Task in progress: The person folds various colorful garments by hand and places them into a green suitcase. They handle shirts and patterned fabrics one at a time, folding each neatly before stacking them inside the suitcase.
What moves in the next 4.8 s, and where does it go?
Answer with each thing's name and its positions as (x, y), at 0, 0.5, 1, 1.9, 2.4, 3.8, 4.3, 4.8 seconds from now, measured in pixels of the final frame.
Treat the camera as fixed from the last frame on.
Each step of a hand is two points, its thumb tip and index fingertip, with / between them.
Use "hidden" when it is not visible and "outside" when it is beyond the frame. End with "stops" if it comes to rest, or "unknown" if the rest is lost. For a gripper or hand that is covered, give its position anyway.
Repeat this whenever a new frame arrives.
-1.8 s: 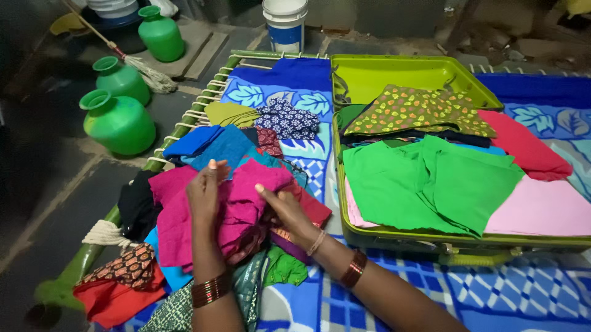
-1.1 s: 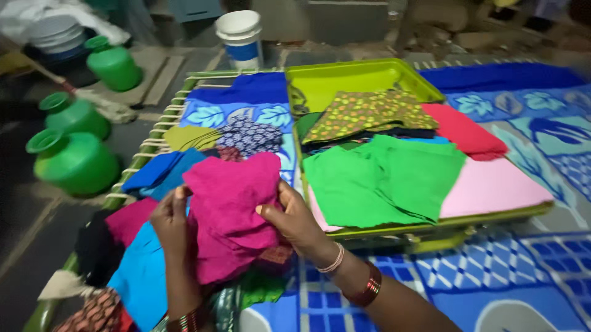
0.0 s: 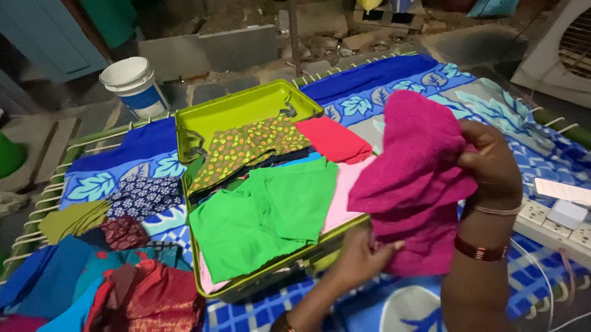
magenta blouse: (416, 180) (353, 159) (366, 146) (263, 205) (257, 211) (260, 213) (255, 213) (263, 201)
left hand: (402, 245)/(387, 232) (351, 190)/(333, 172) (367, 202)/(351, 166) (277, 252)/(269, 226) (227, 203)/(219, 190) (206, 236)/(193, 226) (211, 238)/(189, 221) (210, 242)/(193, 229)
right hand: (454, 156)/(440, 129) (362, 114)/(353, 96) (380, 112)/(370, 93) (257, 191)/(231, 196) (286, 192)/(244, 169) (290, 175)/(287, 171) (229, 188)/(232, 176) (233, 229)/(226, 202)

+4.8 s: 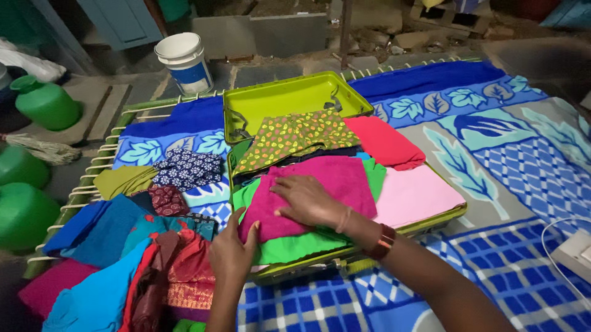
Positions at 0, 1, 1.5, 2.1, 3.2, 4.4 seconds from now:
magenta blouse: (312, 194) (303, 201) (319, 194) (320, 192) (312, 193) (313, 197)
left hand: (258, 225)/(242, 209) (260, 248)/(246, 228) (283, 250)/(265, 226) (280, 254)/(264, 248) (220, 241)/(217, 234) (77, 277)/(80, 278)
right hand: (279, 215)/(275, 188) (330, 229)/(318, 183) (271, 214)/(265, 198) (257, 218)/(254, 217) (273, 253)/(257, 250) (260, 256)/(255, 246)

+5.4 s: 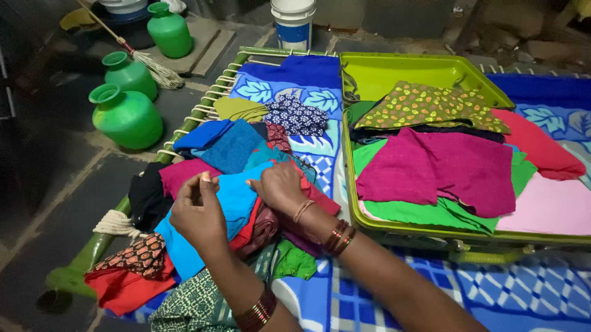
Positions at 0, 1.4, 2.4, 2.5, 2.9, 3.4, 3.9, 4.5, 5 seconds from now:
sky blue blouse: (223, 210) (215, 189) outside outside outside (527, 173) (534, 181) (523, 177) (525, 149)
left hand: (205, 174)/(207, 177) (207, 173)/(193, 167) (504, 263)/(491, 198) (533, 280)/(532, 214) outside/(574, 243) (526, 200)/(508, 157) (526, 220)/(535, 208) (541, 220)/(543, 202) (558, 215)/(539, 167)
right hand: (250, 186)/(270, 187) (234, 175)/(242, 133) outside outside outside (529, 136)/(534, 122) (496, 145)/(489, 141) (504, 145)/(511, 136) (507, 120)/(518, 112)

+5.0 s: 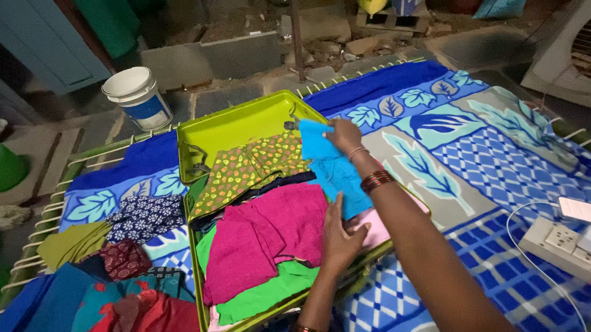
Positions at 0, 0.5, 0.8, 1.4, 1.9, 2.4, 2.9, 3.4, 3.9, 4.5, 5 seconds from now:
sky blue blouse: (334, 168) (346, 174) (345, 176) (337, 174) (344, 171) stops
red and gold brocade blouse: (171, 317) (171, 317) (171, 317) (171, 317) (171, 317) (171, 317) (171, 317) (171, 317) (153, 326) outside outside
left hand: (368, 225)/(338, 190) (365, 231)/(354, 212) (363, 230)/(363, 226) (369, 237)/(370, 230) (247, 302)/(248, 289) outside outside outside outside outside outside
right hand: (323, 138)/(328, 127) (309, 160)/(305, 150) (312, 163)/(306, 152) (345, 201)/(334, 174) (296, 228)/(285, 203) (224, 331)/(211, 318) outside outside/(152, 329) outside/(160, 325) outside outside

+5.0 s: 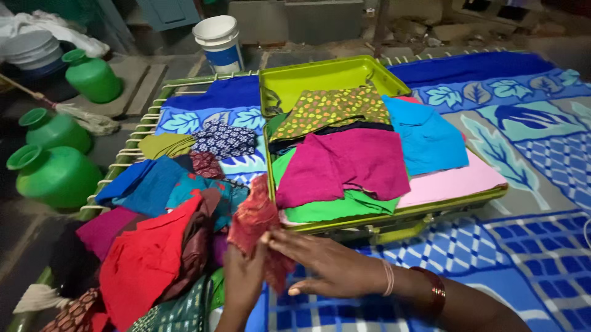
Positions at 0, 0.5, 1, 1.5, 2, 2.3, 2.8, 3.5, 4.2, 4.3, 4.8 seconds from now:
red and gold brocade blouse: (260, 232) (316, 248) (392, 218) (451, 161) (445, 172) (443, 172) (435, 180) (435, 181) (430, 188) (431, 187) (430, 176)
left hand: (268, 239)/(266, 236) (305, 249)/(309, 228) (388, 220)/(373, 180) (422, 157)/(419, 140) (424, 179)/(420, 164) (441, 189)/(437, 163) (422, 190)/(433, 185) (417, 201)/(434, 186) (410, 197)/(428, 189) (411, 198)/(427, 190) (414, 203)/(425, 183)
right hand: (293, 294)/(272, 240) (348, 255)/(342, 183) (408, 225)/(406, 204) (464, 151)/(476, 132) (464, 170)/(472, 145) (469, 188)/(464, 166) (450, 194)/(450, 172) (453, 194)/(449, 174) (446, 190)/(433, 168) (444, 192)/(433, 170) (448, 191)/(439, 160)

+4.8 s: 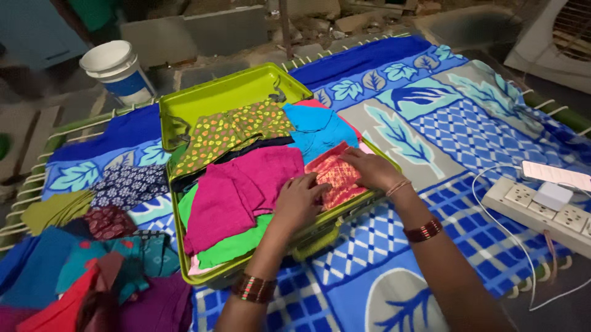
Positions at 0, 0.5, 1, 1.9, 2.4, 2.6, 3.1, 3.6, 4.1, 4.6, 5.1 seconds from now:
teal blouse with red motifs: (97, 256) (97, 256) (97, 256) (97, 256) (97, 266) (102, 263) (118, 264) (94, 238) (163, 265) (260, 242) (324, 145)
bright red blouse: (65, 304) (65, 304) (65, 304) outside outside outside outside outside outside stops
maroon-brown garment: (103, 300) (103, 300) (104, 316) outside outside outside outside outside (137, 323) stops
left hand: (324, 209)/(329, 186) (198, 242)/(194, 230) (116, 280)/(109, 272) (89, 306)/(61, 298) (95, 316)/outside outside (95, 325)/outside (69, 310)/(71, 303) (67, 300)/(71, 279) (219, 265)/(210, 210) (311, 160)/(312, 135)
right hand: (356, 184)/(341, 157) (317, 213)/(301, 185) (203, 302)/(183, 281) outside/(103, 316) (86, 297)/(83, 284) (71, 314)/(61, 285) (72, 282)/(71, 278) (41, 235)/(66, 239) (136, 272)/(112, 246) (269, 231)/(257, 218) (353, 139)/(339, 127)

